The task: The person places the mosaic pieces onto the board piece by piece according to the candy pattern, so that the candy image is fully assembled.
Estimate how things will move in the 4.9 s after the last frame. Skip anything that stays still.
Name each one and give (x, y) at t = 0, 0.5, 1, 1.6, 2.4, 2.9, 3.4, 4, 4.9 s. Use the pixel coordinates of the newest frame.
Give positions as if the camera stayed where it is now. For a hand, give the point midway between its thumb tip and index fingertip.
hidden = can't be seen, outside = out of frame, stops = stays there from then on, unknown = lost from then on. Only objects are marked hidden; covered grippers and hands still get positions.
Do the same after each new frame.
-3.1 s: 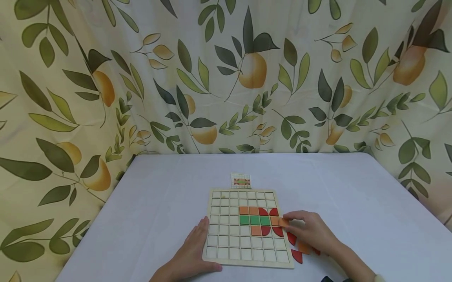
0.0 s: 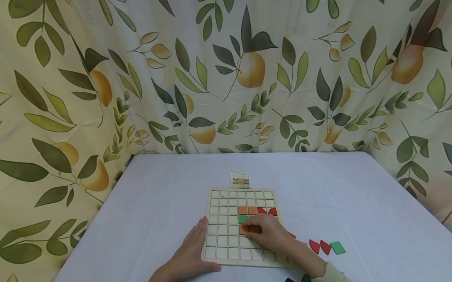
red quarter-circle tile: (326, 247) (326, 247) (326, 247) (326, 247) (326, 247) (325, 247) (321, 239) (317, 233) (315, 234)
right hand: (250, 230) (262, 227) (283, 228) (303, 232) (326, 244) (328, 248) (323, 240) (320, 234) (322, 234)

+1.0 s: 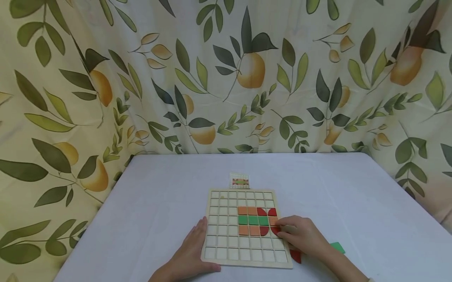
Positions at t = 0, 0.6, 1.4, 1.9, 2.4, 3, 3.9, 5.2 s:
red quarter-circle tile: (325, 247) (325, 247) (325, 247) (325, 247) (320, 239) (317, 234) (315, 235) (271, 214)
right hand: (283, 228) (302, 233) (326, 245) (328, 249) (323, 241) (319, 234) (322, 235) (277, 213)

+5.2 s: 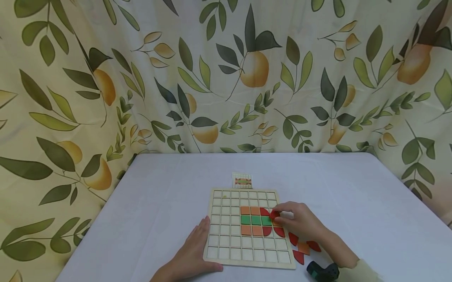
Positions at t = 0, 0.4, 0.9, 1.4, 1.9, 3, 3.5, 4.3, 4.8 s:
red quarter-circle tile: (274, 215) (263, 214) (256, 212) (243, 211) (237, 211) stops
right hand: (280, 214) (270, 213) (261, 212) (250, 210) (244, 209) (243, 211) (242, 210) (262, 216) (285, 221)

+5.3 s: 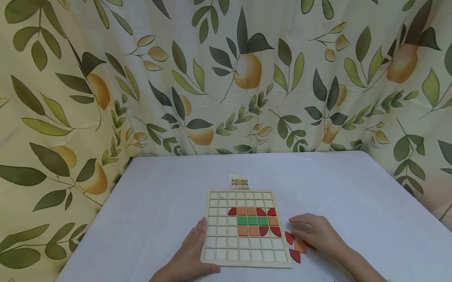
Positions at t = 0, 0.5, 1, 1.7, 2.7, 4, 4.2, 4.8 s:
green square tile: (336, 247) (336, 247) (336, 247) (336, 247) (336, 248) (318, 238) (307, 233) (282, 225)
right hand: (297, 226) (312, 231) (326, 235) (338, 240) (341, 246) (323, 237) (313, 232) (287, 224)

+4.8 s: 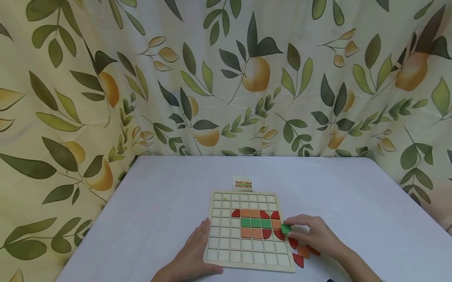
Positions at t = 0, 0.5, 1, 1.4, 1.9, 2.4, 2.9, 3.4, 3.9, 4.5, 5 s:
green square tile: (286, 229) (265, 224) (258, 223) (250, 221) (243, 216) (237, 221) stops
right hand: (291, 227) (271, 222) (264, 221) (258, 217) (249, 215) (243, 220) stops

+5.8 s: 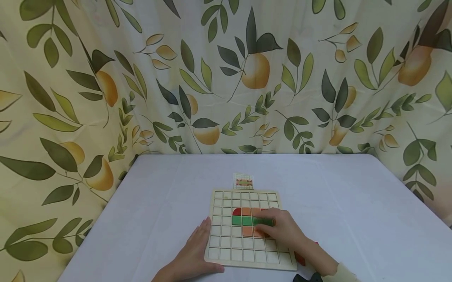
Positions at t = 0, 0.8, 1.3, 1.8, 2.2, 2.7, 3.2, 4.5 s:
red quarter-circle tile: hidden hidden hidden (315, 247) (315, 246) (313, 240) (293, 236) (249, 231)
right hand: (262, 221) (296, 233) (315, 239) (322, 247) (322, 247) (319, 240) (299, 235) (257, 231)

